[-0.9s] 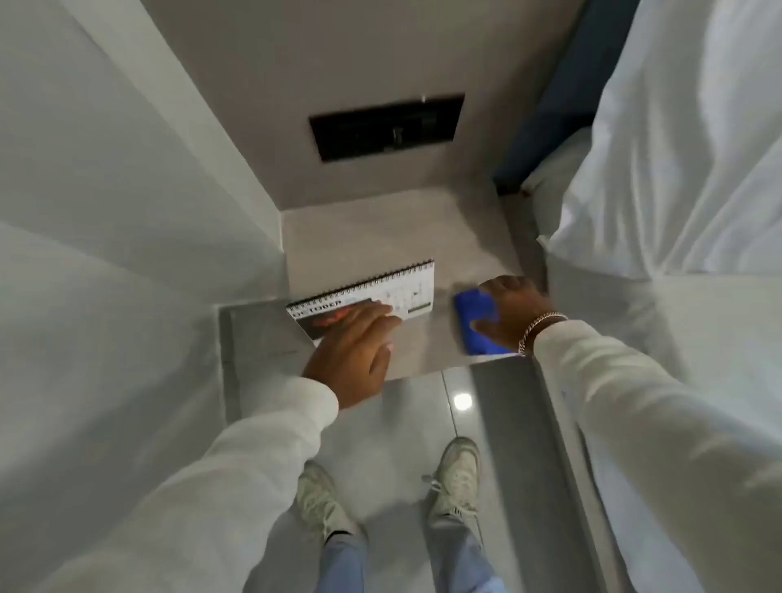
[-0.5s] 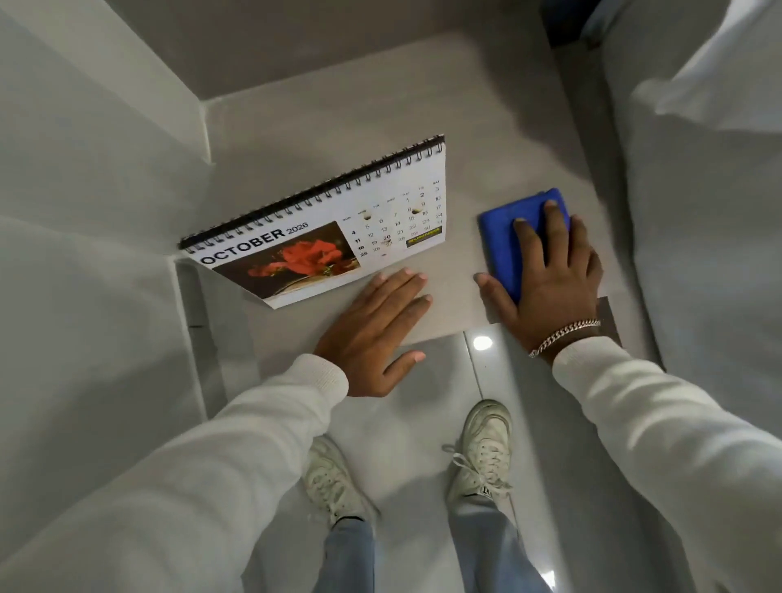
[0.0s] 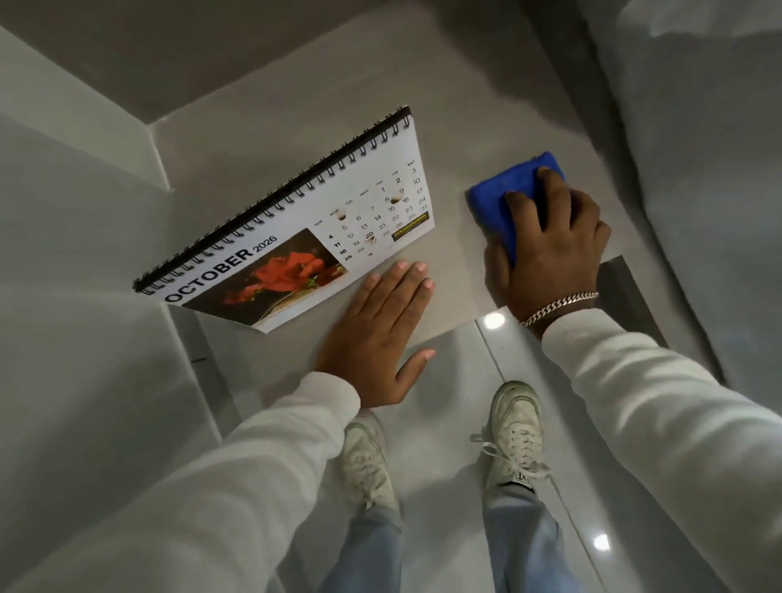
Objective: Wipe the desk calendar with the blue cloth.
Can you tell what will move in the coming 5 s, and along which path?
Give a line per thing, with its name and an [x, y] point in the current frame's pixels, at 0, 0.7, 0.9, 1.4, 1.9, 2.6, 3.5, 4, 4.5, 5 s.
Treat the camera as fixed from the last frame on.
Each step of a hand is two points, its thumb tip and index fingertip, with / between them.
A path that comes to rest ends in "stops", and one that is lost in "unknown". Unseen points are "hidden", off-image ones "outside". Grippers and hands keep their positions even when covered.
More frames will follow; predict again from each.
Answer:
folded blue cloth: [522, 210] [490, 295] [453, 315] [427, 259] [383, 276] [393, 238] [327, 275] [404, 206] [446, 278] [515, 171]
left hand: [429, 344]/[424, 279] [315, 277]/[357, 183] [303, 255]/[338, 134] [312, 283]/[342, 149] [310, 284]/[342, 149] [311, 279]/[343, 149] [310, 280]/[347, 160] [309, 284]/[346, 158] [310, 263]/[339, 155] [321, 254]/[241, 182]
right hand: [498, 238]/[519, 199] [481, 314]/[484, 279] [442, 325]/[443, 299] [416, 246]/[448, 220] [378, 260]/[409, 236] [379, 232]/[421, 204] [304, 281]/[351, 239] [392, 211]/[439, 179] [437, 286]/[453, 236] [496, 215]/[501, 161]

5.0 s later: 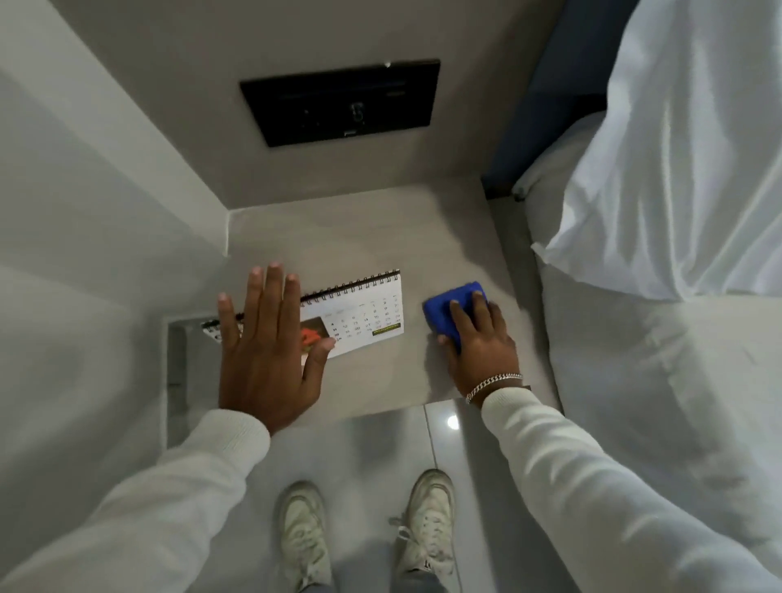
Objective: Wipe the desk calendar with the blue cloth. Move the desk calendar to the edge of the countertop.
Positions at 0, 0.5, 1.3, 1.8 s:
spiral-bound desk calendar: [320, 320] [320, 320] [305, 246] [310, 206]
left hand: [325, 335]/[291, 280] [305, 339]/[260, 287] [158, 207]/[209, 236] [183, 162]/[226, 186]
right hand: [444, 337]/[455, 303] [415, 351]/[450, 310] [394, 244]/[381, 213] [385, 210]/[375, 173]

